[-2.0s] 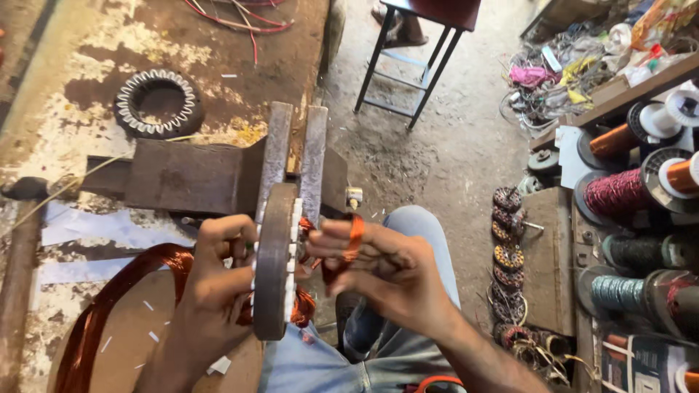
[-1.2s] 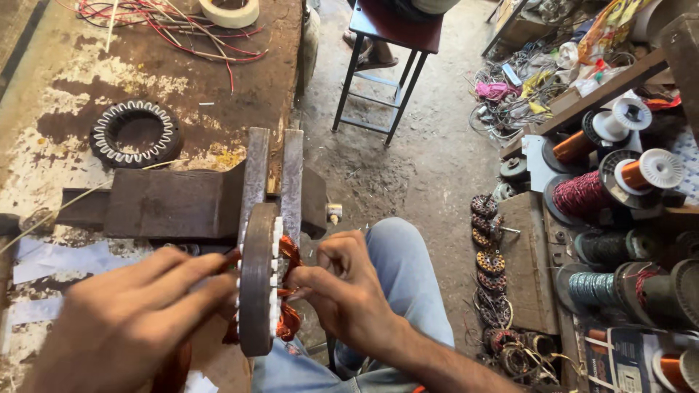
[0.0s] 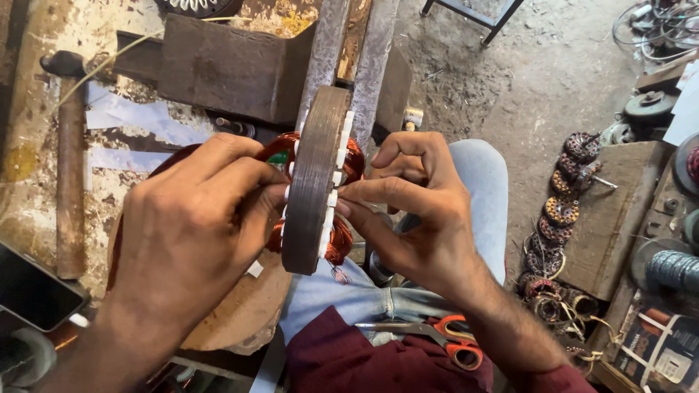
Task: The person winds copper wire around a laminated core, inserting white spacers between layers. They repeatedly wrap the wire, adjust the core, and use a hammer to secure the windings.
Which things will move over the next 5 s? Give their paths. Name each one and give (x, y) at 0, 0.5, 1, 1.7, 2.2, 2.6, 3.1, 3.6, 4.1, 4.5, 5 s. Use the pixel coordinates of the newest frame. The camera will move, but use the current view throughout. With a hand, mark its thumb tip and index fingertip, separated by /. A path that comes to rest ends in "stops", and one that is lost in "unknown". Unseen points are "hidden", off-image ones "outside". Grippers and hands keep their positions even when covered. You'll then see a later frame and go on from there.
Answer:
small copper winding coil: (322, 158) (322, 164) (315, 146) (315, 146) (315, 146) (315, 146) (315, 146) (315, 146) (315, 146) (315, 146) (370, 172)
small white paper spacer: hidden hidden hidden (241, 321) (307, 320) (326, 334) (352, 308) (362, 186) hidden hidden hidden
left hand: (284, 193)/(273, 178) (271, 205)/(292, 189) (240, 233)/(260, 208) (231, 336)/(220, 329) (288, 335)/(285, 319) (303, 337)/(310, 333) (332, 304)/(334, 297) (288, 167)/(231, 129) (299, 159)/(288, 138) (304, 151)/(281, 127) (328, 161)/(329, 142)
right hand: (343, 210)/(348, 193) (344, 219)/(345, 200) (367, 236)/(364, 223) (279, 313)/(258, 311) (326, 322)/(319, 303) (339, 331)/(329, 329) (372, 301)/(364, 296) (379, 206)/(379, 185) (384, 207)/(381, 183) (393, 202)/(386, 180) (373, 142)/(372, 132)

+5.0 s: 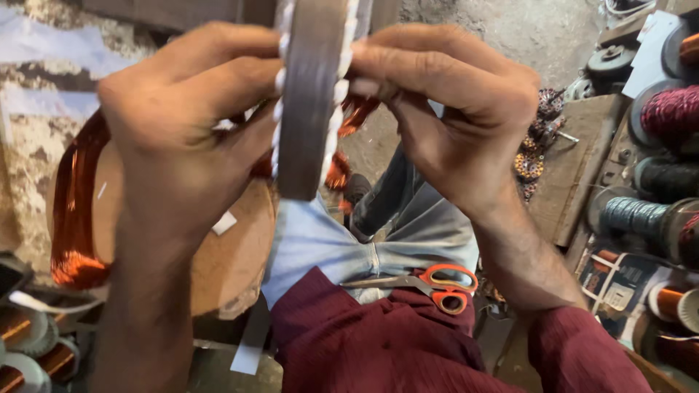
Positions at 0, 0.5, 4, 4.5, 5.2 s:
small copper winding coil: (352, 111) (359, 93) hidden hidden hidden
small white paper spacer: hidden hidden hidden (244, 262) (320, 242)
left hand: (300, 89)/(300, 60) (289, 97)/(280, 72) (166, 125)/(160, 124) (152, 271)/(144, 267) (296, 251)/(299, 242)
right hand: (356, 64)/(356, 45) (361, 71)/(359, 58) (366, 135)/(364, 147) (270, 250)/(236, 263) (333, 246)/(330, 228)

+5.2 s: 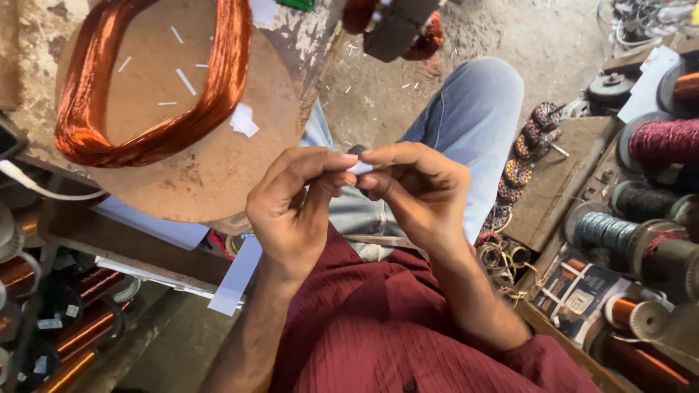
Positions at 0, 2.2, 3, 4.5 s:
ring-shaped laminated stator core: (399, 22) (399, 22) (399, 22) outside
left hand: (334, 170)/(342, 158) outside outside (384, 33)/outside
right hand: (368, 177)/(370, 156) outside outside outside/(467, 7)

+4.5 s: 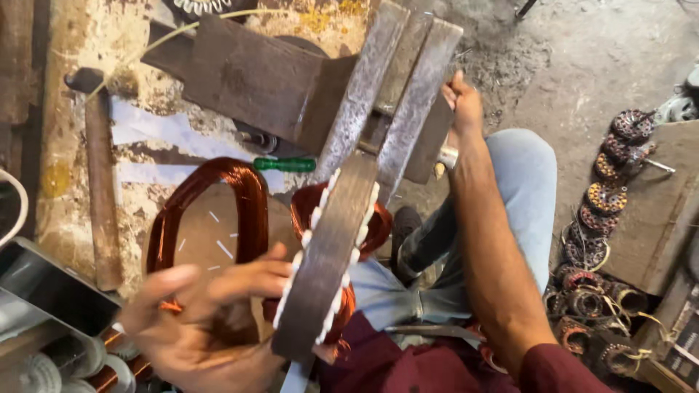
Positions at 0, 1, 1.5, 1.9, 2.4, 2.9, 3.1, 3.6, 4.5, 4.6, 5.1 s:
ring-shaped laminated stator core: (325, 257) (283, 324) (254, 306) (281, 274) (293, 278) (337, 249) (354, 255) (337, 305) (327, 317) stops
small copper winding coil: (339, 218) (339, 218) (291, 320) (309, 313) (322, 289) (329, 273) (342, 292) (350, 268) (340, 278) stops
metal vise handle: (449, 142) (408, 344) (477, 337) (520, 247) (433, 154) (439, 162) (439, 162) (426, 168) hidden hidden hidden
left hand: (294, 319)/(211, 270) outside/(289, 341) (234, 320)/(228, 298) (240, 335)/(260, 291) (288, 294)/(285, 274) (335, 288)/(303, 261) (322, 270)/(307, 252) (359, 315)/(336, 279) (312, 282)/(212, 299) (314, 294)/(200, 310) (313, 268)/(265, 274)
right hand: (456, 65)/(450, 93) (465, 191)/(456, 165) (377, 191)/(428, 164) (421, 189)/(473, 172) (432, 60)/(430, 36) (421, 67)/(422, 59) (422, 85)/(422, 80) (454, 109)/(449, 112) (372, 291)/(382, 257) (379, 272)/(382, 253) (364, 296)/(377, 256)

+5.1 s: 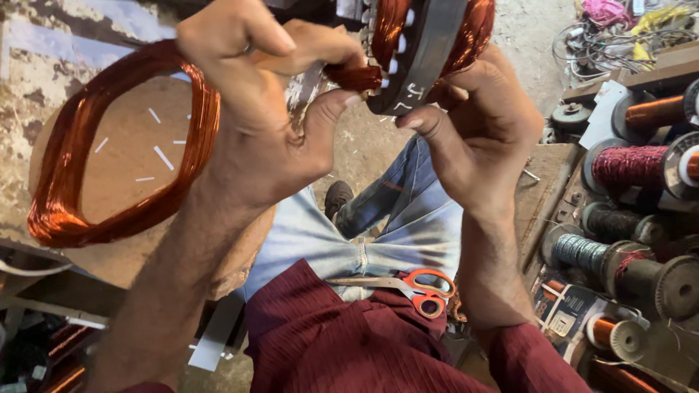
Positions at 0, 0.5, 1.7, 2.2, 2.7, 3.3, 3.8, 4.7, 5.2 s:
left hand: (347, 91)/(333, 31) (382, 118)/(323, 22) (347, 93)/(285, 80) (341, 105)/(275, 114) (331, 129)/(269, 121) (331, 115)/(285, 97) (333, 99)/(273, 81) (375, 133)/(306, 101) (279, 174)/(229, 130)
right hand: (403, 114)/(426, 70) (428, 98)/(431, 69) (405, 104)/(430, 75) (420, 149)/(436, 122) (422, 124)/(420, 109) (406, 132)/(422, 98) (406, 118)/(415, 110) (390, 105)/(420, 109) (364, 164)/(417, 135)

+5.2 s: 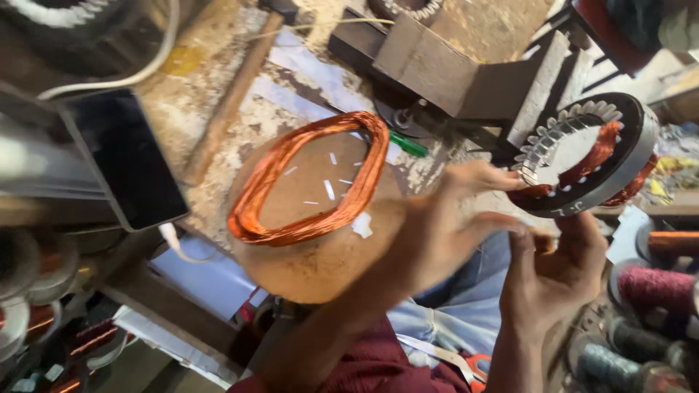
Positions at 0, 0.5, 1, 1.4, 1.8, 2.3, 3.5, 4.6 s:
thin loop of copper wire: (309, 178) (293, 167) (323, 170) (338, 266) (450, 371) (525, 318) (397, 265) (451, 299)
left hand: (505, 214)/(490, 179) (281, 128)/(272, 118) (300, 139)/(301, 127) (301, 213)/(290, 201) (424, 220)/(416, 207) (486, 266)/(461, 219) (378, 281)/(408, 291) (443, 262)/(460, 286)
right hand: (526, 226)/(577, 214) (430, 252)/(456, 222) (371, 198)/(385, 159) (426, 302)/(433, 296) outside outside/(552, 341) (456, 258)/(470, 230) (495, 303)/(492, 272)

